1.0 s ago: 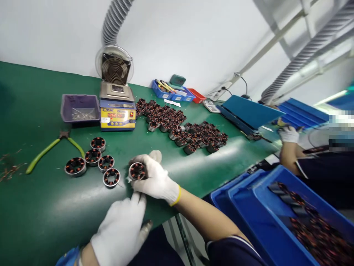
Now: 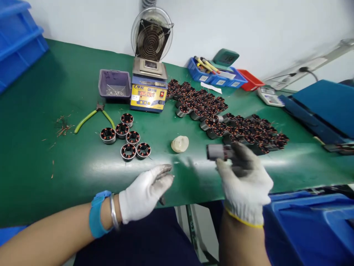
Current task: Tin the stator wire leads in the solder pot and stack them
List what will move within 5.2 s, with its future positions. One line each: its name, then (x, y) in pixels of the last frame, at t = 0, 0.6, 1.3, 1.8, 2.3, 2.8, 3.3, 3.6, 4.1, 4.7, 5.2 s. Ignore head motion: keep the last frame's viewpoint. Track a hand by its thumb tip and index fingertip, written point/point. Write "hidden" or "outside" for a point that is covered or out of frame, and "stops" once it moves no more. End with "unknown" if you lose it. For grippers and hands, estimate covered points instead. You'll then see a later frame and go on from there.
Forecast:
copper-wound stator: (217, 152) (167, 175) (176, 207) (165, 195) (154, 164) (169, 178) (179, 177) (178, 186) (177, 192) (196, 163) (196, 151)
left hand: (171, 175)/(171, 168) (173, 167)/(167, 181) (144, 150)/(146, 171) (158, 157)/(166, 177) (166, 171)/(148, 153) (164, 180)/(176, 162) (169, 179)/(162, 185) (166, 176)/(161, 177) (158, 164)/(154, 172) (161, 178)/(162, 181) (170, 191)/(173, 194)
right hand: (217, 157)/(229, 142) (173, 181)/(176, 164) (178, 182)/(179, 193) (174, 186)/(185, 201) (219, 170)/(215, 174) (165, 182)/(164, 163) (176, 181)/(183, 163) (174, 191)/(179, 170) (174, 203)/(175, 177) (193, 172)/(195, 153) (192, 157)/(192, 144)

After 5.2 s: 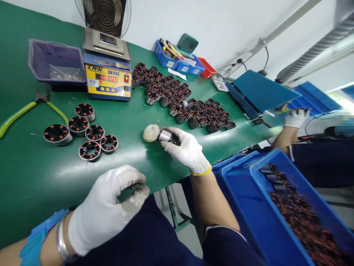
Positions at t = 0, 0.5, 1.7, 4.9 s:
copper-wound stator: (166, 137) (168, 136) (138, 140) (124, 25)
left hand: (141, 185)/(143, 187) (144, 186)/(146, 185) (114, 143)/(120, 162) (146, 191)/(139, 182)
right hand: (162, 144)/(163, 131) (170, 138)/(161, 130) (145, 144)/(129, 145) (127, 31)/(125, 47)

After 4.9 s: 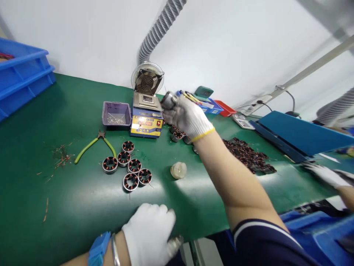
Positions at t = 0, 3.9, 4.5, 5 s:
bunch of copper-wound stators: (126, 164) (18, 260) hidden hidden
left hand: (179, 238)/(169, 226) outside unknown
right hand: (171, 105)/(167, 110) outside/(2, 257) unknown

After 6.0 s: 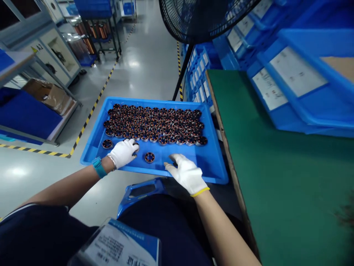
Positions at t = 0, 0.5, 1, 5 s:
bunch of copper-wound stators: (132, 147) (114, 141) (113, 140) hidden
left hand: (135, 153)/(136, 150) (117, 150)/(106, 142) (113, 150)/(103, 142) unknown

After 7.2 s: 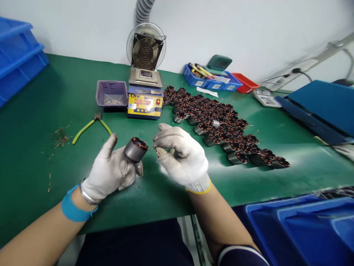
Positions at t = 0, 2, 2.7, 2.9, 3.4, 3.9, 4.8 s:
right hand: (159, 150)/(156, 151) (139, 163)/(136, 150) (141, 157)/(133, 154) (142, 158)/(138, 158) (140, 158)/(140, 155) (141, 161)/(139, 153) (129, 175)/(127, 148)

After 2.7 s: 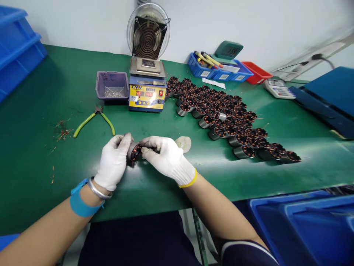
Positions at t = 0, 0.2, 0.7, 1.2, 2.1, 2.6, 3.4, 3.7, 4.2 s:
copper-wound stator: (136, 154) (138, 155) (132, 152) (133, 156) (133, 157) (137, 161) (159, 180) (169, 180) (200, 157)
left hand: (134, 133)/(132, 142) (137, 137)/(132, 144) (132, 131)/(134, 143) (131, 131)/(133, 141) (112, 124)/(130, 142) (104, 117)/(105, 134) (124, 170)/(106, 178) (157, 173)/(145, 181) (156, 157)/(149, 167)
right hand: (142, 151)/(135, 148) (144, 152)/(140, 152) (141, 151)/(142, 148) (142, 154)/(140, 146) (130, 168)/(128, 141) (133, 173)/(131, 147) (157, 200)/(149, 167) (164, 203)/(165, 171) (198, 157)/(197, 147)

